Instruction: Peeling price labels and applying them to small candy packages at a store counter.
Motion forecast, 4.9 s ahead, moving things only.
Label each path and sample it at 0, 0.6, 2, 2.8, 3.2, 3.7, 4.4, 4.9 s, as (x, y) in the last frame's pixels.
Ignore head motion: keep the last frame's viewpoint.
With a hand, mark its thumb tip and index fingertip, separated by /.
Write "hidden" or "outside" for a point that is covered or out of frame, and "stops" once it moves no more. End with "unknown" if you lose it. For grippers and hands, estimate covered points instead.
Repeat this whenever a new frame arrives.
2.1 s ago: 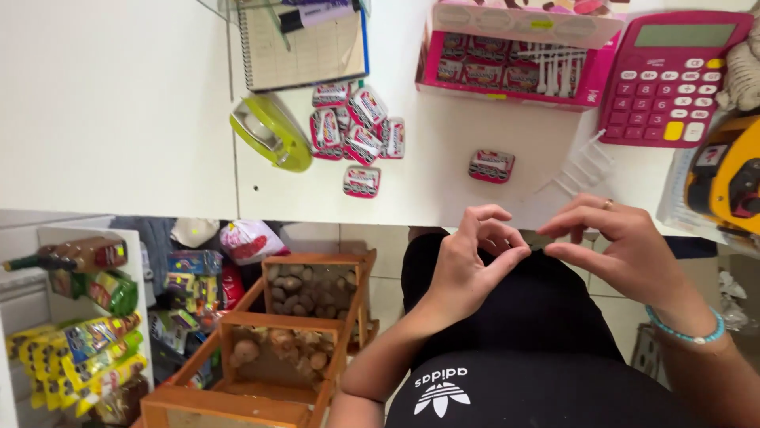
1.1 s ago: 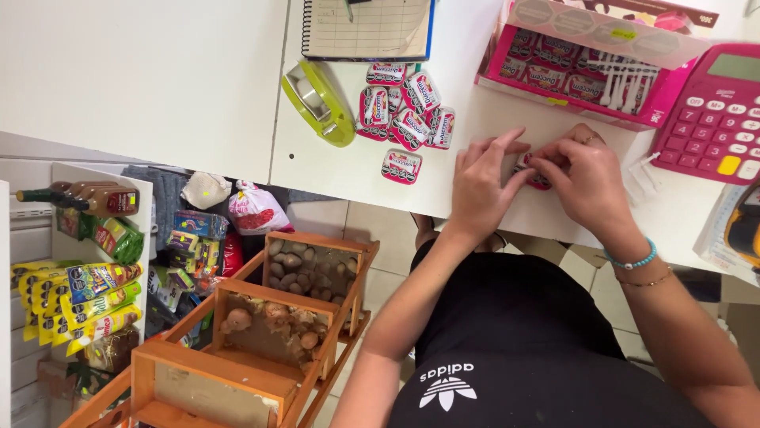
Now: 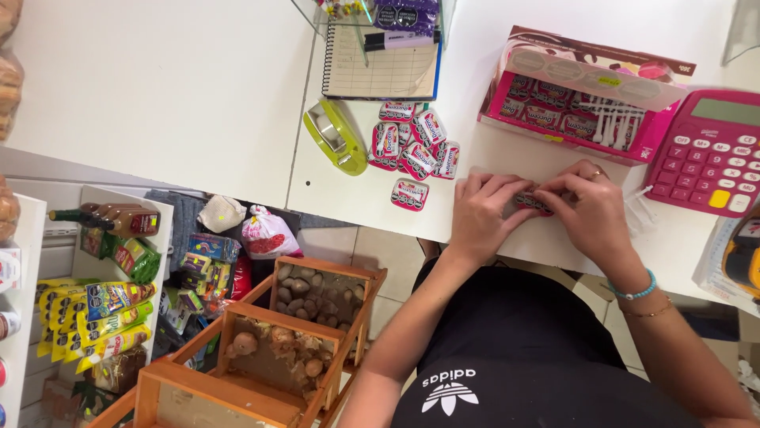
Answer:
purple cookie packets: (406, 14) (406, 14) (406, 14) (406, 14) (402, 39) (397, 71) (249, 93) (251, 96)
small pink candy tub: (531, 201) (529, 199) (536, 205) (445, 183) stops
left hand: (538, 210)/(531, 182) (539, 208)/(528, 181) (528, 205)/(533, 174) (452, 192)/(449, 177) (396, 151)/(395, 124) (372, 81)/(403, 80) (238, 82)/(230, 73) (328, 40)/(334, 28)
right hand: (537, 192)/(544, 189) (535, 193)/(539, 190) (533, 192)/(561, 173) (435, 125)/(427, 123) outside (372, 110)/(358, 92) outside outside/(388, 8)

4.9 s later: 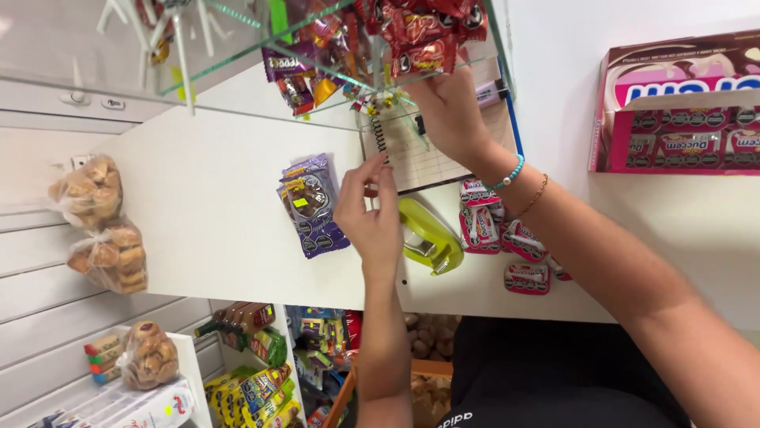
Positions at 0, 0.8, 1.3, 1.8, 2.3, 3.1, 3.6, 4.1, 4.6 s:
small pink candy tub: (477, 190) (477, 190) (477, 190) (477, 190) (477, 190) (470, 151) (441, 193) hidden hidden
left hand: (383, 171)/(385, 157) (364, 234)/(360, 216) (386, 258)/(384, 244) (387, 258)/(385, 246) (379, 278)/(378, 269) (482, 217)/(476, 207) (443, 213)/(435, 208) (456, 86)/(457, 61) (456, 53)/(475, 68)
right hand: (400, 74)/(436, 105) (406, 80)/(402, 78) (402, 76)/(395, 60) (400, 70)/(409, 77) (506, 155)/(496, 148) (483, 149)/(498, 146) (492, 141)/(476, 115) (640, 260)/(630, 256) (698, 282)/(688, 280)

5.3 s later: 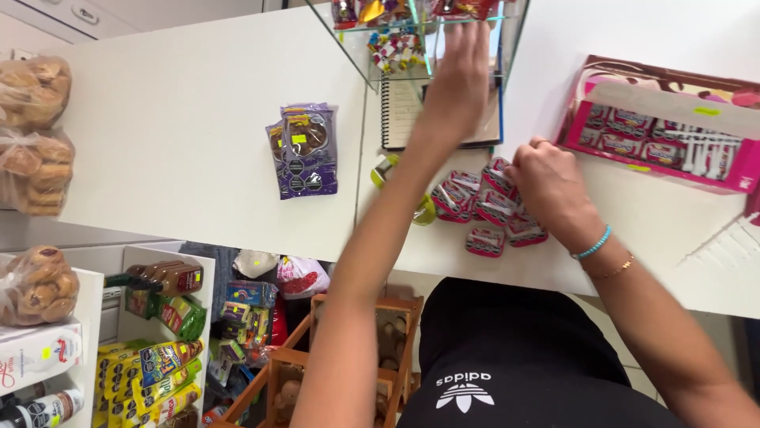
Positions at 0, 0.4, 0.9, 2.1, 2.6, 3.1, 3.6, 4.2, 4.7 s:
small pink candy tub: (500, 175) (453, 88) hidden hidden hidden hidden hidden hidden hidden
small pink candy tub: (450, 199) (450, 199) (450, 199) (457, 193) (457, 84) hidden hidden hidden hidden
left hand: (468, 75)/(482, 23) (368, 186)/(374, 169) (354, 215)/(355, 201) (352, 213)/(357, 206) (352, 214)/(358, 209) (348, 215)/(352, 209) (346, 216)/(350, 211) (350, 213)/(355, 208) (363, 218)/(369, 210)
right hand: (506, 170)/(520, 172) (475, 74)/(482, 76) (470, 38)/outside (452, 215)/(454, 186) (447, 95)/(458, 96) (489, 60)/(476, 43) (488, 38)/(483, 10) (466, 21)/outside (462, 200)/(466, 173)

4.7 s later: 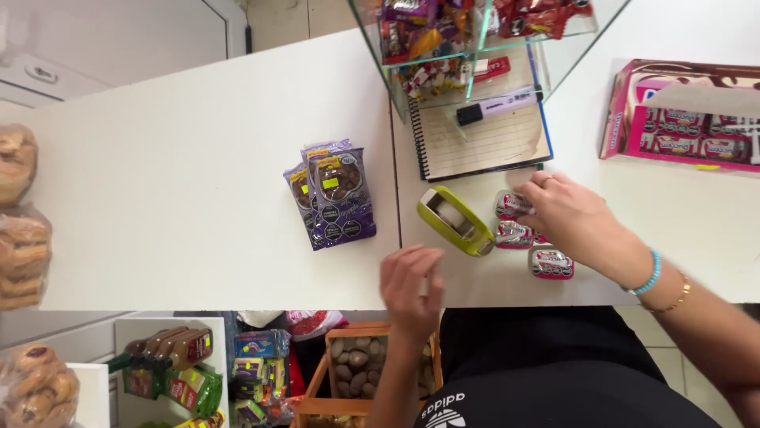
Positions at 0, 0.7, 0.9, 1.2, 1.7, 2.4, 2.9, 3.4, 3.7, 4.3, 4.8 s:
small pink candy tub: (554, 232) (554, 232) (554, 232) (554, 232) (559, 231) (512, 60) hidden hidden hidden hidden hidden
small pink candy tub: (593, 215) (593, 215) (593, 215) (593, 215) (593, 215) (593, 215) (593, 215) (593, 215) (618, 215) hidden hidden
small pink candy tub: (514, 204) (553, 144) (540, 53) hidden hidden hidden hidden hidden hidden hidden hidden
left hand: (434, 265)/(440, 255) (544, 171)/(559, 135) (540, 70)/(530, 67) (531, 50)/(525, 87) (581, 258)/(576, 212) (529, 69)/(518, 65) (540, 54)/(486, 49) (631, 232)/(578, 214) (643, 215)/(620, 210) (542, 24)/(516, 10) (585, 255)/(566, 226)
right hand: (519, 223)/(518, 194) (590, 164)/(574, 150) (661, 191)/(639, 187) (728, 250)/(704, 247) (738, 249)/(718, 246) (757, 266)/(737, 260) (758, 276)/(736, 273) (740, 279)/(721, 277) (718, 274)/(700, 270) (716, 273)/(698, 269) (704, 268)/(688, 268)

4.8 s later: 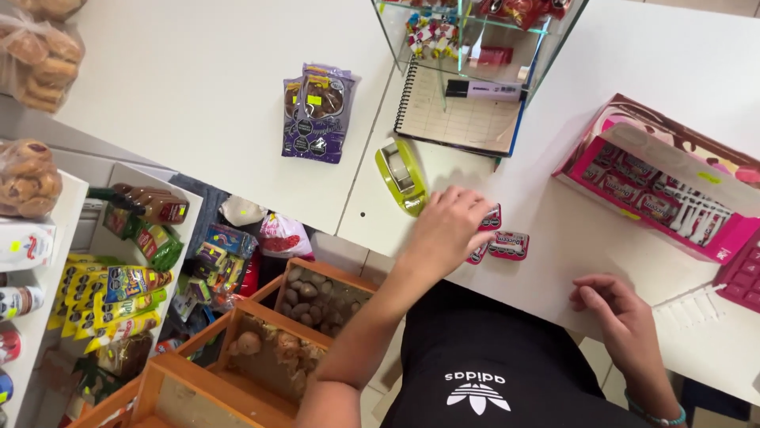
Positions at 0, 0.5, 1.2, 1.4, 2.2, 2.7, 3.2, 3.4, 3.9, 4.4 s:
small pink candy tub: (508, 245) (508, 245) (508, 245) (508, 245) (508, 245) (508, 245) (508, 208) (511, 67) hidden hidden
small pink candy tub: (488, 218) (498, 159) hidden hidden hidden hidden hidden hidden hidden hidden
left hand: (493, 238)/(490, 207) (503, 175)/(506, 161) (531, 16)/(539, 26) (505, 17)/outside (496, 17)/(495, 13) (516, 146)/(535, 123) (523, 227)/(522, 207) (530, 81)/(519, 57) (508, 35)/(506, 70) (517, 52)/(516, 62)
right hand: (587, 291)/(577, 287) (591, 290)/(582, 285) (611, 304)/(597, 301) (613, 308)/(598, 304) (626, 314)/(611, 315) (627, 312)/(609, 313) (625, 306)/(607, 309) (628, 306)/(610, 309) stops

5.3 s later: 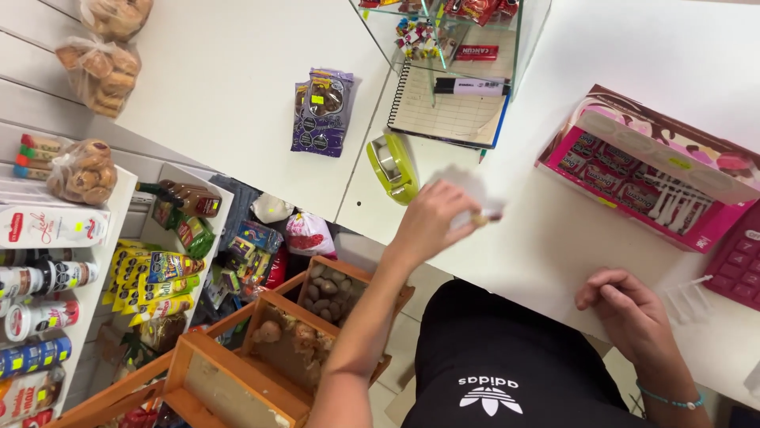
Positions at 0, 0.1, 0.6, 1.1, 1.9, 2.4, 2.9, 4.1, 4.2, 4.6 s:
small pink candy tub: (477, 214) (480, 166) hidden hidden hidden hidden hidden hidden hidden hidden
small pink candy tub: hidden hidden hidden (432, 203) (495, 53) hidden hidden hidden hidden hidden
left hand: (483, 224)/(474, 217) (481, 171)/(477, 169) (480, 28)/(487, 49) (433, 214)/(426, 186) (499, 55)/(506, 50) (489, 62)/(497, 53) (497, 33)/(500, 13) (503, 24)/(507, 38) (492, 29)/(498, 47) (487, 40)/(509, 17)
right hand: (608, 290)/(593, 287) (612, 292)/(598, 289) (623, 298)/(613, 295) (612, 290)/(602, 287) (602, 290)/(592, 284) (605, 287)/(595, 282) (610, 293)/(600, 288) (613, 297)/(597, 296) (614, 297)/(599, 296) (615, 294)/(601, 290)

